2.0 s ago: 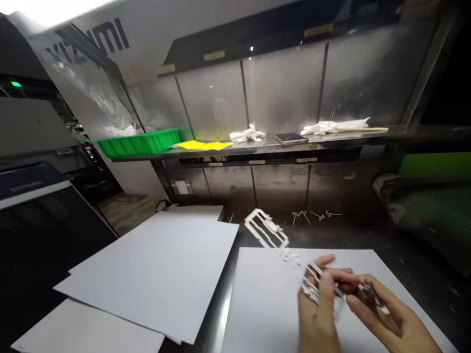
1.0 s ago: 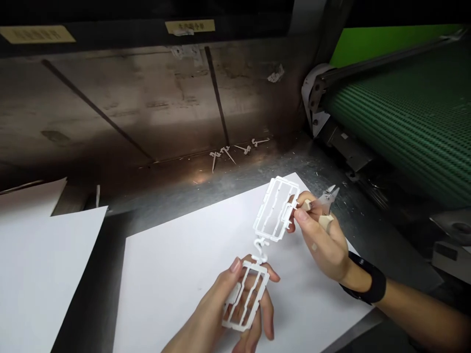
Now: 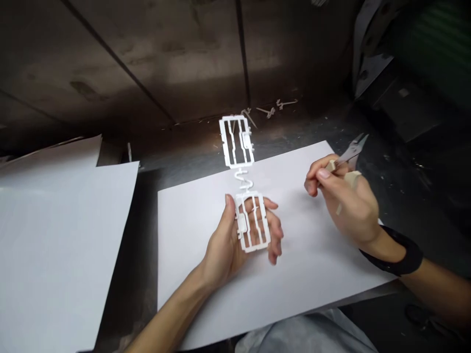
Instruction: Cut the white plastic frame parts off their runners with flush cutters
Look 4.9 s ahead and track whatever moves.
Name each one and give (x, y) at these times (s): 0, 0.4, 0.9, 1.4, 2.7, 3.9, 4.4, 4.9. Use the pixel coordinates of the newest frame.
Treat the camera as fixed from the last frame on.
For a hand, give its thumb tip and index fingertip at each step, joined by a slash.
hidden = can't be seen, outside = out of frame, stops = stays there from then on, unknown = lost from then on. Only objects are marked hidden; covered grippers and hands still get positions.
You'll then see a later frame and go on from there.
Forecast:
white plastic frame part: (252, 222) (250, 216) (252, 218) (256, 225) (246, 217) (236, 215) (248, 208) (252, 209)
white plastic frame with runner: (237, 142) (229, 146) (234, 142) (247, 137) (250, 146) (224, 142) (198, 142) (203, 151)
flush cutters with cream handles: (347, 164) (340, 164) (334, 167) (330, 169) (331, 170) (324, 177) (294, 214) (301, 210)
left hand: (229, 193)/(278, 211) (232, 188)/(274, 199) (236, 190)/(279, 204) (239, 197)/(287, 219) (255, 201)/(269, 194) (214, 187)/(254, 189) (222, 191)/(252, 179) (225, 189)/(253, 179)
right hand: (319, 169)/(311, 181) (311, 174)/(306, 186) (307, 175)/(302, 187) (307, 175)/(300, 186) (304, 181)/(298, 189) (297, 188)/(294, 195) (273, 221)/(281, 230) (279, 218)/(290, 235)

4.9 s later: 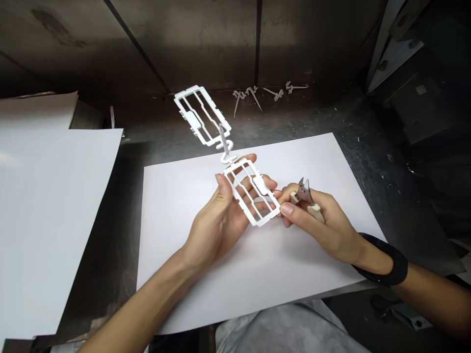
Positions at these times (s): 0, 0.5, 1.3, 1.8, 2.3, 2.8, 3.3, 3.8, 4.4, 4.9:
white plastic frame part: (252, 192) (251, 202) (278, 166) (242, 208) (214, 199) (212, 202) (220, 201) (241, 203) (243, 200) (248, 205)
white plastic frame with runner: (202, 117) (246, 114) (201, 134) (229, 135) (206, 93) (206, 101) (229, 112) (245, 115) (305, 128) (321, 148)
flush cutters with cream handles: (306, 198) (335, 177) (322, 157) (303, 179) (309, 185) (308, 195) (306, 197) (301, 200) (291, 200) (291, 204)
left hand: (224, 167)/(256, 160) (235, 169)/(270, 176) (249, 174)/(263, 173) (253, 185)/(251, 178) (174, 146)/(248, 169) (174, 146)/(246, 172) (194, 145)/(265, 172) (265, 191)/(253, 181) (266, 196)/(265, 209) (271, 205)/(268, 218)
right hand: (281, 204)/(291, 224) (302, 183)/(298, 194) (296, 167)/(294, 159) (285, 183)/(288, 193) (286, 188)/(287, 197) (287, 196)/(288, 202) (285, 197)/(288, 204) (282, 200)/(286, 207) (283, 203)/(281, 205) (284, 208)/(283, 213)

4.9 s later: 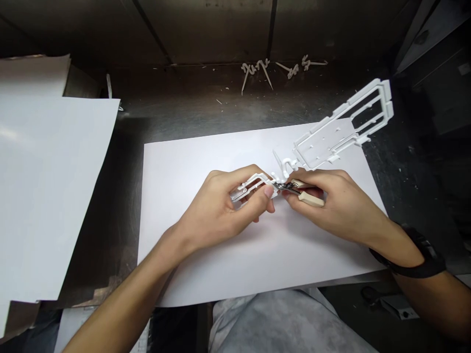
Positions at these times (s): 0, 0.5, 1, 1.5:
white plastic frame with runner: (342, 126) (333, 135) (323, 143) (270, 154)
left hand: (277, 189)/(273, 203) (280, 193)/(275, 211) (279, 193)/(271, 212) (272, 198)/(267, 211)
right hand: (290, 194)/(288, 200) (281, 203)/(290, 221) (280, 203)/(291, 217) (277, 203)/(303, 219)

